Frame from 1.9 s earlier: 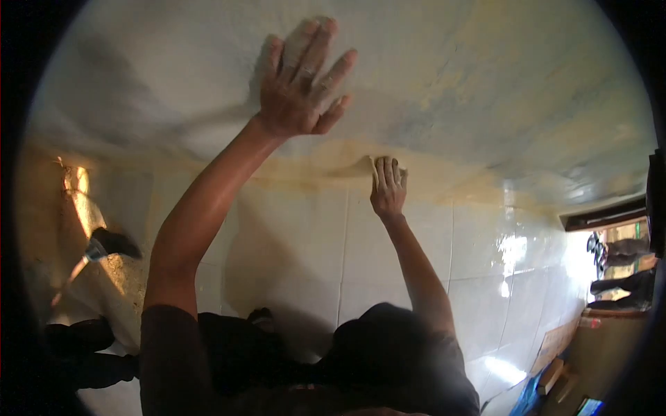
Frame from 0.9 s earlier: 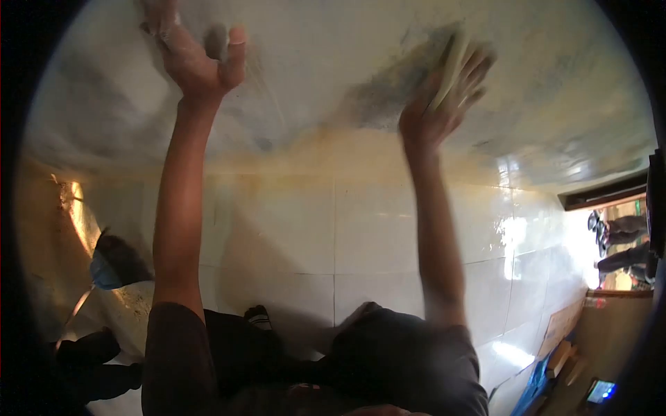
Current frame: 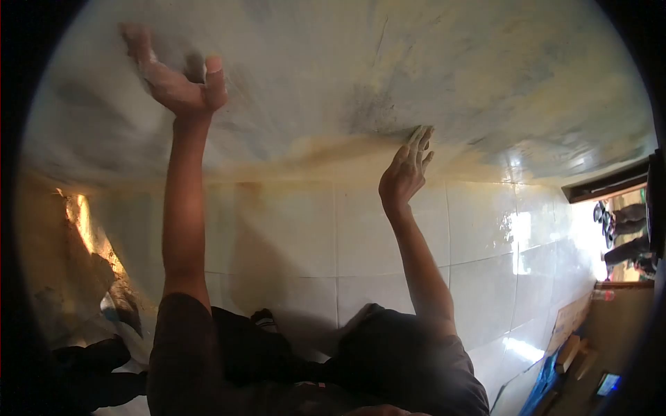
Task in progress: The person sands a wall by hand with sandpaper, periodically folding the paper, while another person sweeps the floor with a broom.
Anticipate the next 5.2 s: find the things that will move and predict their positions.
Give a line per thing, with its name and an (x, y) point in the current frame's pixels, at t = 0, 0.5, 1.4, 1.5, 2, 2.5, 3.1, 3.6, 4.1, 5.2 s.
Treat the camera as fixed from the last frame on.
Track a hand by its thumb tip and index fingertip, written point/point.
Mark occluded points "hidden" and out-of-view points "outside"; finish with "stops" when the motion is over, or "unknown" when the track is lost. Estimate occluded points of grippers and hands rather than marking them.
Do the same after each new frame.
folded sheet of sandpaper: (419, 140) (436, 79) (376, 108) (372, 158) (384, 124) (419, 45) (370, 147) (384, 105) (393, 67) (430, 40)
left hand: (220, 51)/(142, 30) (218, 46)/(146, 23) (212, 60)/(146, 26) (213, 53)/(145, 23) (221, 55)/(147, 22) (218, 68)/(153, 34) (224, 69)/(162, 28) (232, 63)/(172, 19) (231, 63)/(172, 18) (232, 73)/(181, 23)
right hand: (406, 145)/(423, 127) (405, 104)/(423, 83) (365, 125)/(374, 101) (361, 159)/(365, 140) (368, 132)/(381, 112) (367, 85)/(392, 55) (353, 150)/(361, 130) (358, 121)/(369, 97) (346, 105)/(362, 78) (379, 101)/(374, 78)

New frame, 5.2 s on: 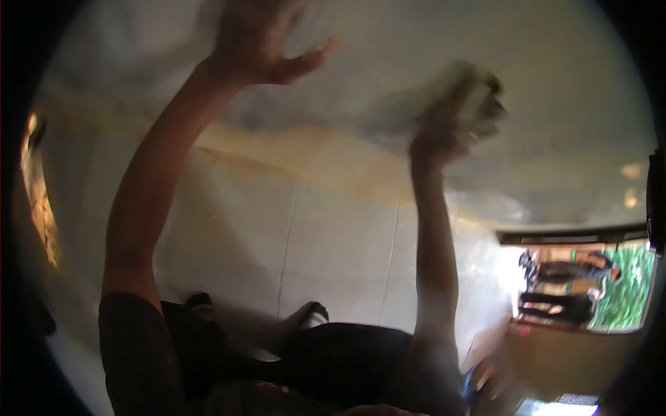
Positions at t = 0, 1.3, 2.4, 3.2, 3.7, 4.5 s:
folded sheet of sandpaper: (475, 96) (374, 109) (352, 123) hidden hidden hidden
left hand: (335, 37)/outside (427, 171)/(396, 62) (401, 45)/(420, 91) unknown
right hand: (403, 122)/(412, 101) (433, 119)/(378, 76) (375, 90)/(396, 31) (256, 140)/(257, 123) (237, 194)/(234, 186) (234, 177)/(229, 173)

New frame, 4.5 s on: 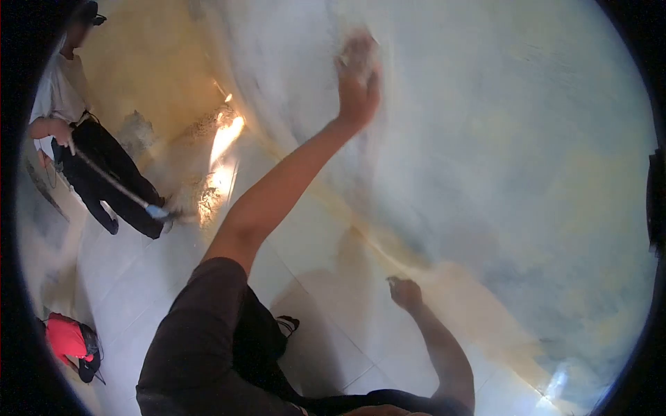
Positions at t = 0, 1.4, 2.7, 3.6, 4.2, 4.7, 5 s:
folded sheet of sandpaper: (360, 50) (358, 89) (345, 63) (372, 64) (386, 202) (396, 207) (406, 161)
left hand: (378, 68)/(367, 41) (367, 122)/(376, 105) (357, 93)/(362, 73) (391, 98)/(390, 68) (379, 205)/(393, 198) (389, 211)/(404, 205) (400, 188)/(410, 173)
right hand: (391, 285)/(389, 281) (354, 293)/(353, 287) (365, 284)/(362, 282) (388, 301)/(384, 296) (394, 318)/(391, 314) (394, 313)/(391, 307) (398, 319)/(393, 313)

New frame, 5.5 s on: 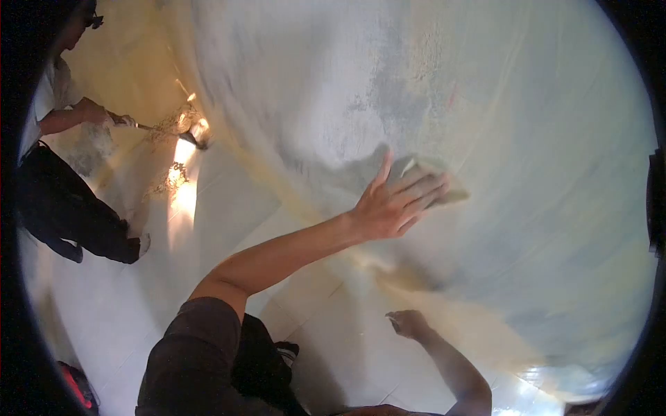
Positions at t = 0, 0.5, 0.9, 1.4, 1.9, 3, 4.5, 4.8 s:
folded sheet of sandpaper: (431, 183) (376, 60) (364, 59) (359, 60) (374, 80) (409, 122) (414, 192) (413, 13)
left hand: (420, 196)/(442, 175) (407, 97)/(393, 58) (397, 95)/(376, 56) (387, 102)/(373, 64) (392, 115)/(382, 77) (413, 148)/(411, 124) (407, 205)/(423, 187) (428, 38)/(423, 7)
right hand: (394, 322)/(388, 316) (396, 319)/(391, 313) (399, 321)/(395, 316) (400, 319)/(397, 313) (394, 318)/(391, 312) (391, 309)/(387, 307) (344, 342)/(342, 336) (336, 339)/(346, 345)

